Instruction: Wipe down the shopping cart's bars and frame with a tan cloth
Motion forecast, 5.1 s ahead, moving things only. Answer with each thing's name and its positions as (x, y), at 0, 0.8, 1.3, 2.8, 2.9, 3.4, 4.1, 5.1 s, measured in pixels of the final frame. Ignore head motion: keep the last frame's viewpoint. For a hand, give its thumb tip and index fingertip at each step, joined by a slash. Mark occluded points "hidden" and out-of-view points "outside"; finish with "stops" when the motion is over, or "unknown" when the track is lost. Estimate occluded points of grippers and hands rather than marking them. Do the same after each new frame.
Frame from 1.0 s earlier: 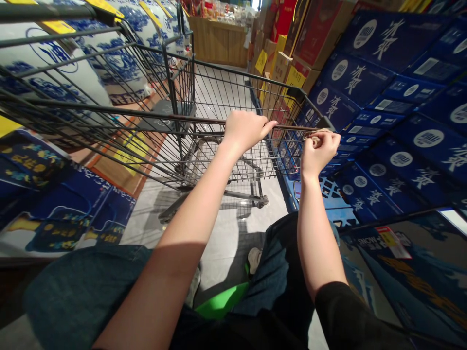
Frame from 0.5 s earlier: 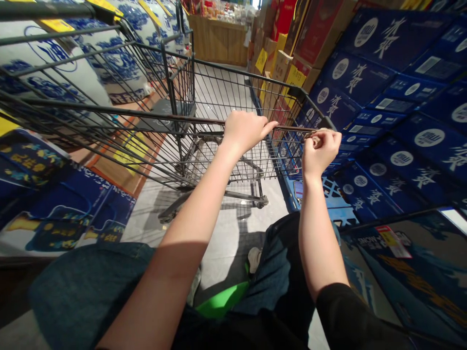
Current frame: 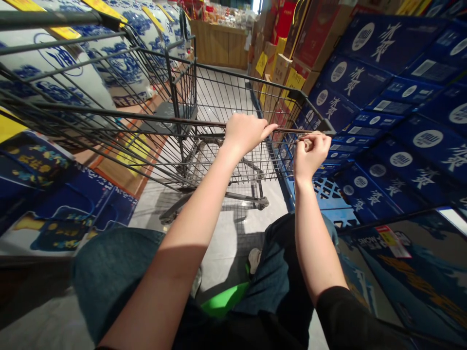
dark metal shopping cart: (209, 136) (210, 137) (208, 136) (210, 136) (211, 137) (200, 130) (199, 123) (195, 124)
tan cloth: (308, 141) (313, 143) (305, 146) (306, 143) (301, 142) (297, 132) (280, 129) (273, 125)
left hand: (275, 125)/(261, 131) (276, 125)/(261, 132) (275, 124)/(260, 133) (276, 124)/(262, 132) (276, 125)/(262, 131) (254, 117)/(253, 118) (211, 115)/(211, 118) (216, 111)/(219, 116)
right hand: (299, 144)/(298, 142) (305, 146)/(305, 145) (311, 145)/(314, 146) (302, 142)/(301, 138) (298, 142)/(298, 139) (294, 131)/(295, 129) (275, 127)/(275, 126) (270, 123)/(268, 122)

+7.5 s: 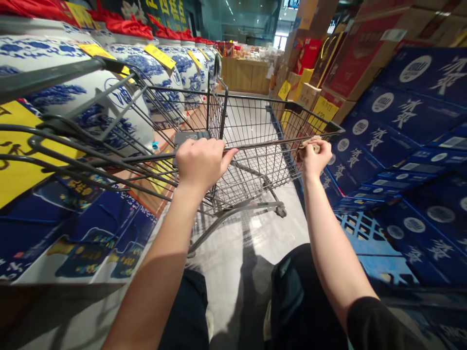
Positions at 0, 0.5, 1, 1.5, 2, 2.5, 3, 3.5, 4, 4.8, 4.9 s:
tan cloth: (311, 147) (282, 149) (282, 146) (283, 146) (296, 144) (307, 146) (275, 150) (315, 144) (315, 145) (309, 148) (298, 151)
right hand: (308, 147)/(309, 146) (278, 155)/(276, 155) (275, 156)/(272, 155) (273, 158)/(270, 158) (286, 154)/(283, 155) (298, 153)/(301, 147) (273, 161)/(268, 159) (305, 154)/(309, 140) (308, 155)/(312, 140) (296, 160)/(299, 144) (286, 165)/(287, 147)

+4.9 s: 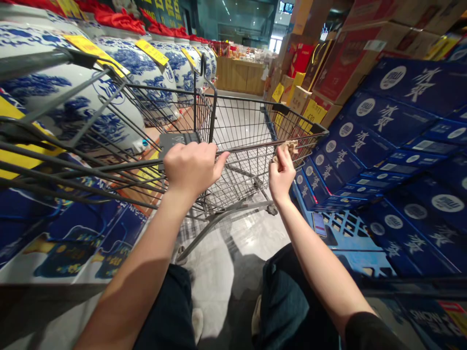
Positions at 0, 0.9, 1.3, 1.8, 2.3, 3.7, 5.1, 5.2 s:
tan cloth: (287, 150) (283, 151) (284, 152) (258, 151) (267, 149) (301, 152) (234, 167) (233, 168)
right hand: (275, 163)/(277, 146) (288, 149)/(289, 146) (286, 151)/(287, 148) (259, 162)/(252, 158) (263, 162)/(256, 160) (300, 152)/(306, 147) (236, 175)/(232, 172) (235, 175)/(231, 172)

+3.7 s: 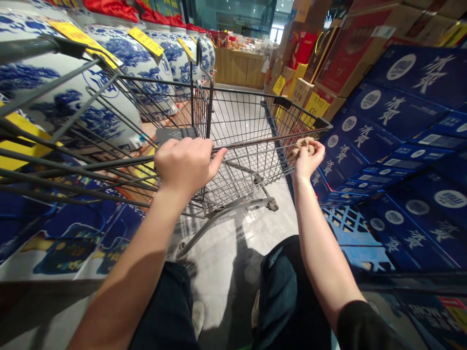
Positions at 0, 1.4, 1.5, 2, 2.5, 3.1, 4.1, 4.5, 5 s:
tan cloth: (301, 148) (232, 164) (231, 165) (291, 146) (278, 152) (270, 154) (255, 159) (297, 147) (276, 151)
right hand: (301, 148)/(307, 143) (234, 172)/(230, 168) (233, 172)/(229, 168) (297, 148)/(298, 142) (270, 148)/(272, 147) (273, 154)/(276, 148) (254, 164)/(252, 158) (293, 149)/(298, 145) (278, 151)/(280, 147)

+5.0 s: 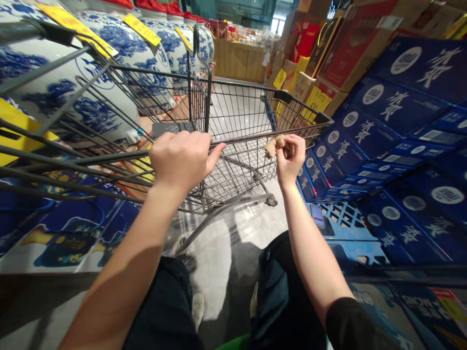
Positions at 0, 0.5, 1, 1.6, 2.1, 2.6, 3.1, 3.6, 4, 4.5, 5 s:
tan cloth: (277, 146) (258, 149) (247, 150) (274, 145) (274, 148) (265, 146) (242, 155) (271, 145) (278, 142) (247, 149) (257, 155)
right hand: (279, 145)/(281, 141) (266, 153)/(266, 146) (254, 156)/(254, 149) (274, 149)/(279, 144) (269, 150)/(272, 146) (269, 150)/(271, 144) (239, 163)/(236, 159) (273, 150)/(277, 143) (279, 148)/(283, 141) (245, 161)/(245, 155) (256, 157)/(256, 151)

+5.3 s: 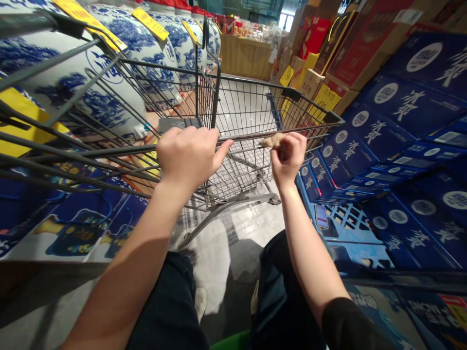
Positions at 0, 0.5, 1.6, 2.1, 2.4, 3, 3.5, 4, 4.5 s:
tan cloth: (273, 142) (259, 145) (303, 143) (277, 143) (287, 146) (278, 150) (285, 143) (296, 144) (242, 149)
right hand: (275, 150)/(277, 143) (251, 158)/(249, 152) (299, 146)/(304, 142) (275, 152)/(278, 145) (281, 151)/(287, 145) (273, 154)/(276, 147) (282, 149)/(284, 143) (295, 147)/(301, 139) (239, 161)/(233, 160)

